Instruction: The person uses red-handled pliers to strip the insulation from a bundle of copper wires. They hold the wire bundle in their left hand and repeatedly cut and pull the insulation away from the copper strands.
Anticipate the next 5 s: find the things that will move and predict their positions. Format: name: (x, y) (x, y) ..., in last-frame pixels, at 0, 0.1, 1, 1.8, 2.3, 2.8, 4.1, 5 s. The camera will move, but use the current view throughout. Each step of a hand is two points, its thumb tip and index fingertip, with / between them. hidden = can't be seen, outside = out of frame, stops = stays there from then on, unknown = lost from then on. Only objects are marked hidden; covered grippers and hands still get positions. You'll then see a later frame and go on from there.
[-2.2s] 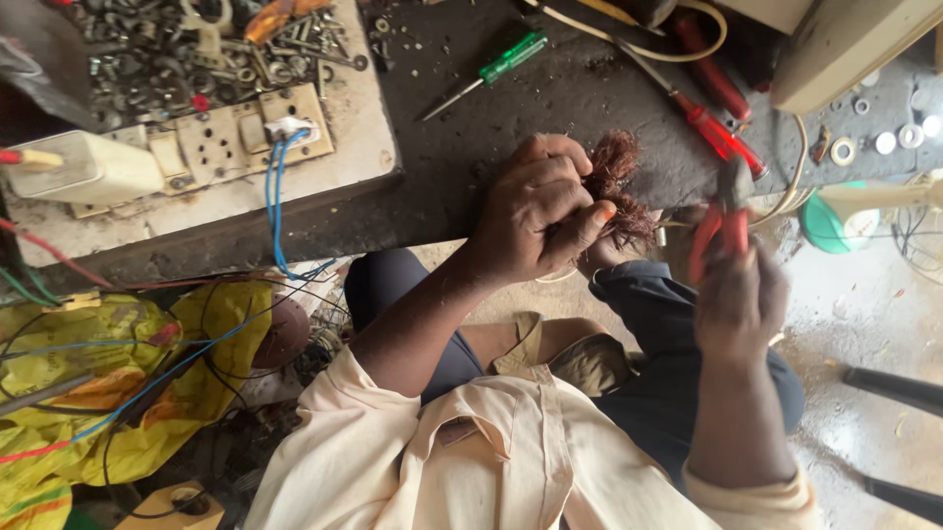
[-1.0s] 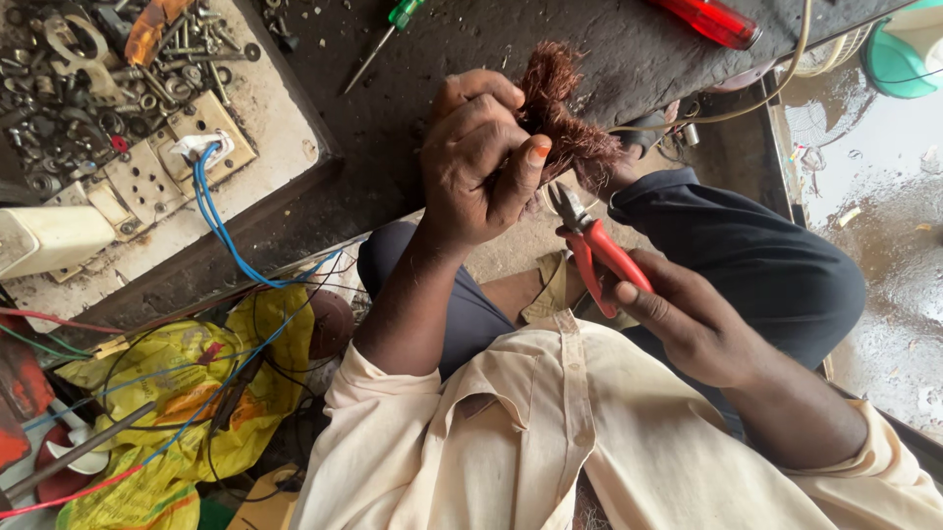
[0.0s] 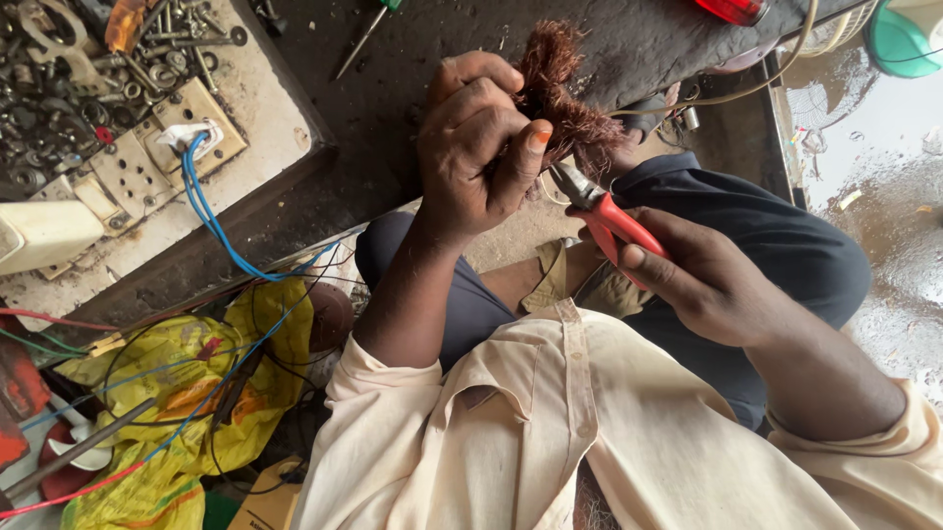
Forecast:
red-handled cutting pliers: (600, 208) (600, 206) (575, 203) (598, 221) (587, 193) (589, 192) (556, 190) (579, 199)
copper wire bundle: (554, 103) (557, 100) (551, 101) (562, 90) (562, 91) (564, 95) (570, 88) (571, 98)
left hand: (553, 125)/(528, 144) (553, 125)/(529, 143) (541, 99)/(510, 134) (548, 82)/(518, 116) (550, 74)/(519, 110) (551, 79)/(520, 112) (536, 36)/(517, 91) (556, 67)/(528, 100)
right hand: (628, 263)/(605, 239) (624, 257)/(601, 238) (563, 242)/(554, 216) (598, 267)/(596, 245) (593, 244)/(586, 202) (591, 242)/(587, 214) (534, 206)/(533, 183) (576, 246)/(567, 207)

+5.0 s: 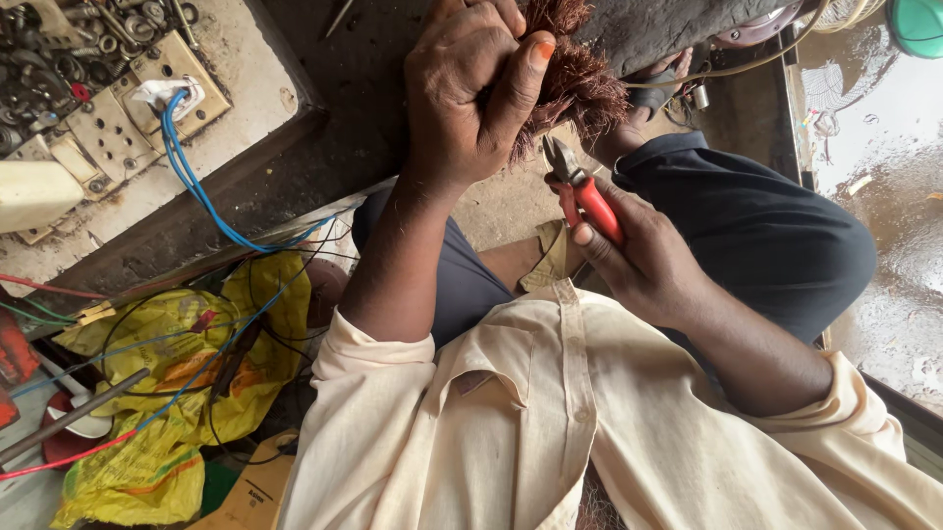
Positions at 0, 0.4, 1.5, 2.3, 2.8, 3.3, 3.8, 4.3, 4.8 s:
red-handled cutting pliers: (576, 183) (574, 180) (579, 177) (550, 194) (559, 219) (564, 213) (567, 177) (568, 184) (575, 173)
left hand: (547, 41)/(521, 77) (547, 44)/(520, 81) (551, 48)/(515, 95) (526, 31)/(528, 68) (538, 35)/(509, 84) (542, 40)/(510, 84) (541, 42)/(513, 89) (546, 43)/(507, 90) (545, 50)/(510, 95)
right hand: (572, 230)/(564, 191) (578, 232)/(560, 192) (564, 213)/(552, 190) (528, 222)/(530, 188) (561, 265)/(550, 237) (573, 267)/(559, 230) (573, 232)/(559, 189) (585, 245)/(555, 214) (586, 227)/(568, 188)

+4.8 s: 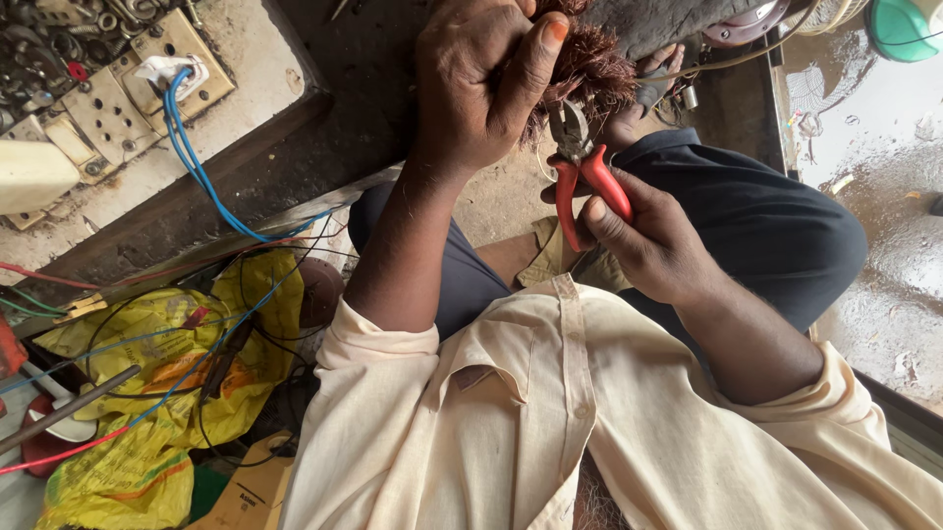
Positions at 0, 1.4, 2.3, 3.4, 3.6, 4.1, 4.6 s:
left hand: (558, 28)/(520, 76) (547, 11)/(548, 38) (548, 24)/(562, 24) (563, 49)/(521, 95) (561, 50)/(519, 97) (553, 34)/(522, 86) (543, 25)/(554, 23)
right hand: (591, 213)/(572, 177) (541, 204)/(541, 176) (580, 211)/(573, 180) (590, 213)/(582, 203) (587, 210)/(573, 195) (549, 208)/(548, 174) (534, 176)/(541, 153)

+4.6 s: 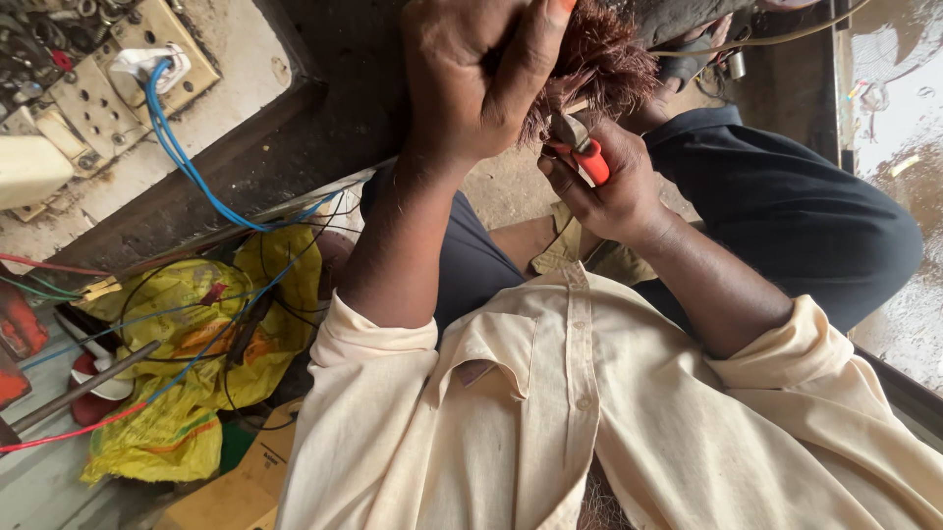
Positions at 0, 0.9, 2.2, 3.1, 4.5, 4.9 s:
red-handled cutting pliers: (582, 149) (594, 144) (586, 142) (607, 147) (586, 153) (577, 130)
copper wire bundle: (589, 52) (579, 47) (590, 39) (588, 51) (598, 53) (594, 19)
left hand: outside (552, 2)/outside outside/(553, 14) (567, 25)/(575, 30) (563, 19)/(546, 50) outside
right hand: (547, 161)/(554, 137) (604, 199)/(587, 167) (560, 170)/(559, 138) (599, 205)/(607, 183) (552, 171)/(559, 148) (540, 130)/(560, 90)

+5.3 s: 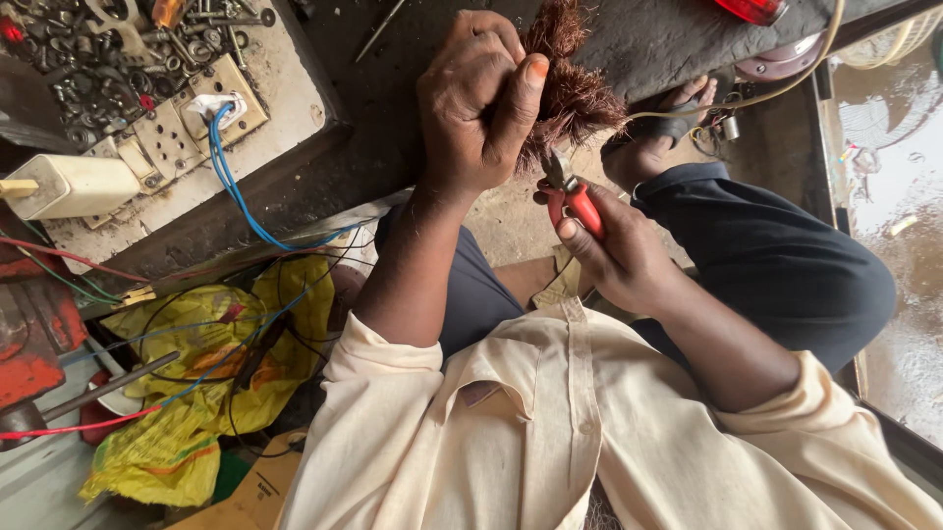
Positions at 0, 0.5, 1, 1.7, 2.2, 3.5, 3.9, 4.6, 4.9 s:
red-handled cutting pliers: (567, 190) (595, 183) (597, 185) (590, 185) (583, 196) (552, 157) (585, 133) outside outside
copper wire bundle: (563, 85) (566, 97) (562, 99) (565, 107) hidden (542, 70) (544, 62) (553, 62) (535, 57)
left hand: (543, 60)/(513, 104) (555, 75)/(519, 112) (561, 85)/(525, 120) (551, 72)/(527, 112) unknown
right hand: (555, 227)/(551, 199) (582, 229)/(588, 194) (578, 237)/(601, 164) (552, 220)/(555, 190) (542, 203)/(547, 183) (520, 176)/(534, 161) (549, 162)/(553, 145) (649, 70)/outside (599, 133)/(616, 92)

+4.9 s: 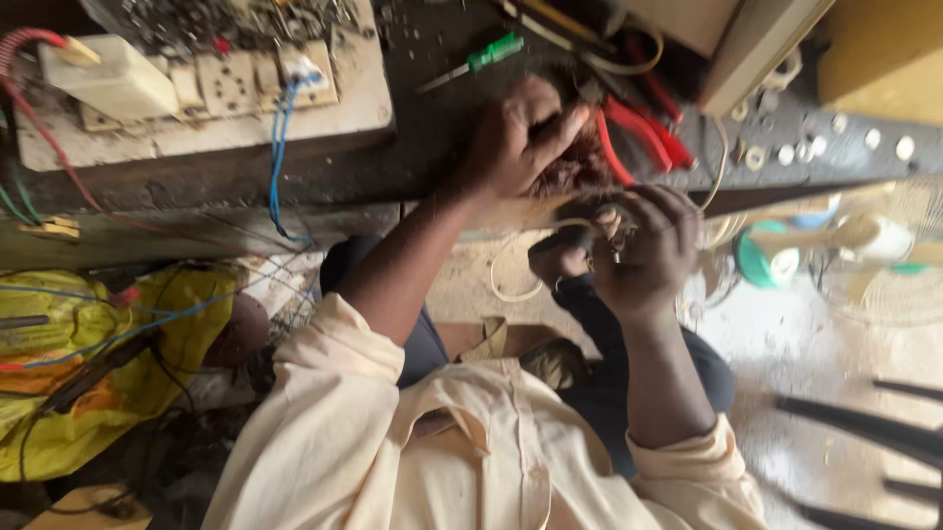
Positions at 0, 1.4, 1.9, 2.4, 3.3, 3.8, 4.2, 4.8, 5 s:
copper wire bundle: (569, 150) (585, 164) (591, 164) (594, 163) stops
left hand: (581, 115)/(544, 136) (597, 130)/(558, 150) (597, 131)/(559, 149) (595, 132)/(560, 152) (596, 134)/(557, 160) stops
right hand: (607, 214)/(631, 187) (596, 228)/(621, 213) (543, 248)/(580, 195) (517, 255)/(561, 196) (551, 230)/(573, 194) (569, 208)/(573, 193) (583, 228)/(592, 218) (570, 216)/(575, 195) (570, 218)/(574, 194)

